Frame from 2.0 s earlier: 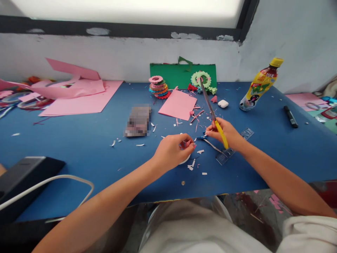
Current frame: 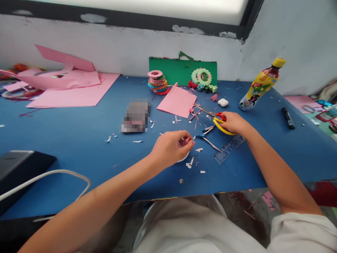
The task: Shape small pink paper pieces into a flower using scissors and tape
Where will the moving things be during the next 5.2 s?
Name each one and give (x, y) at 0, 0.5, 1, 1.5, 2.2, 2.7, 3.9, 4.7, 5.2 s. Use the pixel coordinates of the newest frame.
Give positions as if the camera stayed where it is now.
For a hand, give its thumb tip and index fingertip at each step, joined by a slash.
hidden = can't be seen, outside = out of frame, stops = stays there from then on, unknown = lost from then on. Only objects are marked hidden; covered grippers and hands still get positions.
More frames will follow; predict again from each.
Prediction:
red and yellow scissors: (215, 117) (215, 117) (225, 113) (228, 115) (228, 115) (228, 115) (225, 125) (224, 133) (224, 135)
small folded pink paper piece: (187, 141) (187, 141) (191, 141) (190, 137) (199, 142) (190, 140) (184, 139) (186, 153) (187, 155)
blue and silver drawing compass: (206, 137) (206, 137) (206, 137) (209, 137) hidden (216, 126) (207, 133) stops
left hand: (193, 142)/(190, 144) (193, 142)/(191, 144) (192, 139)/(193, 140) (190, 135)/(193, 133) (199, 141)/(201, 138) (192, 137)/(194, 137) (184, 140)/(185, 137) (190, 151)/(195, 153) (192, 153)/(198, 156)
right hand: (221, 125)/(222, 122) (220, 126)/(222, 122) (227, 119)/(230, 115) (206, 148)/(213, 149) (222, 130)/(222, 133) (210, 138)/(214, 140) (220, 128)/(228, 118) (220, 134)/(225, 127) (220, 134)/(226, 128)

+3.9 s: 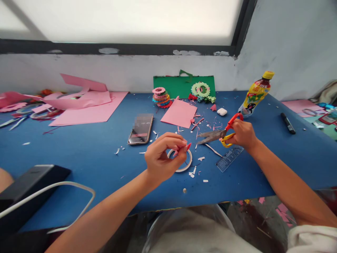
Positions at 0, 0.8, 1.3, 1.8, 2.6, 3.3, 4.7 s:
red and yellow scissors: (223, 134) (223, 141) (223, 143) (230, 121) stops
small folded pink paper piece: (185, 148) (187, 161) (188, 163) (192, 158) (191, 136) (195, 148) (197, 154)
blue and silver drawing compass: (210, 146) (210, 146) (210, 146) (210, 146) (210, 146) (234, 119) (233, 151)
left hand: (185, 149)/(186, 147) (191, 159)/(195, 161) (193, 161)/(197, 163) (192, 157)/(196, 157) (192, 141)/(191, 131) (196, 143)/(199, 144) (200, 148)/(204, 150)
right hand: (220, 137)/(226, 127) (220, 142)/(225, 135) (220, 142)/(226, 136) (224, 126)/(230, 119) (216, 143)/(222, 144) (222, 134)/(222, 137) (210, 159)/(205, 155)

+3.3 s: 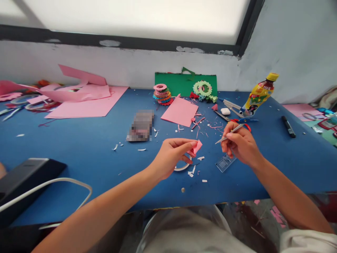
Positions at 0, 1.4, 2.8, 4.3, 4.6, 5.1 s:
small folded pink paper piece: (196, 148) (198, 154) (200, 156) (198, 146) (195, 144) (196, 146)
blue and silver drawing compass: (238, 119) (237, 153) (240, 159) (233, 126) (213, 135) (204, 142)
left hand: (197, 143)/(200, 144) (201, 148)/(205, 150) (202, 150)/(206, 151) (198, 143)/(199, 144) (195, 139)/(197, 139) (197, 143)/(200, 144)
right hand: (224, 135)/(224, 137) (211, 159)/(207, 155) (214, 162)/(208, 159) (219, 128)/(215, 135) (211, 146)/(220, 153) (207, 143)/(208, 142)

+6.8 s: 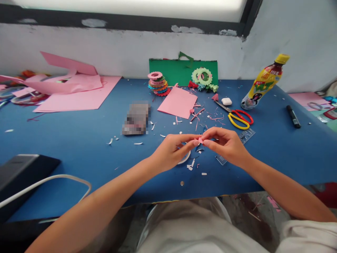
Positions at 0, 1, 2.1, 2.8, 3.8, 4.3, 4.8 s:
small folded pink paper piece: (200, 141) (201, 148) (200, 148) (202, 147) (203, 145) (200, 147) (199, 147)
left hand: (199, 143)/(204, 140) (198, 152)/(204, 147) (199, 152)/(202, 147) (202, 153)/(204, 149) (199, 153)/(205, 148) (197, 152)/(203, 148) (195, 152)/(199, 148)
right hand: (204, 143)/(202, 141) (205, 148)/(203, 145) (207, 148)/(203, 147) (207, 149)/(204, 146) (208, 145)/(203, 147) (203, 148)/(201, 151) (205, 154)/(196, 153)

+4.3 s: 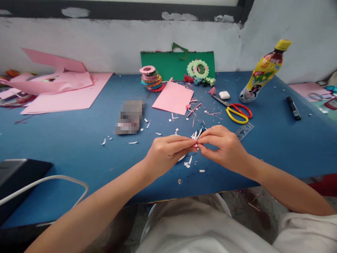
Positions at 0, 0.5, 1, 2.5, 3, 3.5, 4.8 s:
small folded pink paper piece: (196, 145) (195, 145) (195, 141) (196, 138) (194, 140) (192, 141) (205, 151)
white tape roll: (178, 153) (178, 153) (178, 153) (178, 153) (178, 153) (178, 153) (179, 139)
left hand: (193, 150)/(199, 145) (191, 150)/(194, 146) (192, 145)/(195, 138) (193, 142)/(195, 137) (196, 144)/(194, 136) (198, 145)/(195, 139) (188, 151)/(194, 133)
right hand: (199, 146)/(197, 148) (201, 151)/(192, 151) (197, 146)/(194, 143) (200, 144)/(194, 134) (199, 143)/(196, 134) (198, 142)/(196, 137) (230, 117)/(237, 113)

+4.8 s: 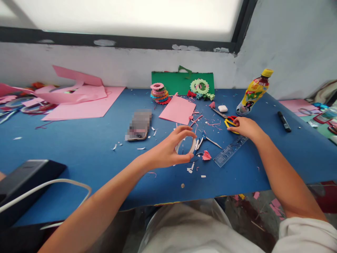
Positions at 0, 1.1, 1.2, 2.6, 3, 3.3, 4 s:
red and yellow scissors: (227, 119) (224, 113) (223, 114) (211, 134) (215, 126) (221, 121) (208, 130)
white tape roll: (185, 144) (187, 139) (187, 139) (185, 140) (182, 136) (172, 148) (172, 148)
left hand: (192, 155)/(198, 139) (190, 146)/(188, 128) (190, 145)/(188, 127) (190, 143)/(189, 128) (185, 140)/(191, 128) (184, 132)/(185, 127) (177, 125)/(173, 123)
right hand: (228, 128)/(234, 124) (223, 123)/(229, 113) (221, 125)/(226, 114) (212, 143)/(213, 129) (214, 132)/(219, 126) (218, 125)/(224, 125) (205, 142)/(210, 128)

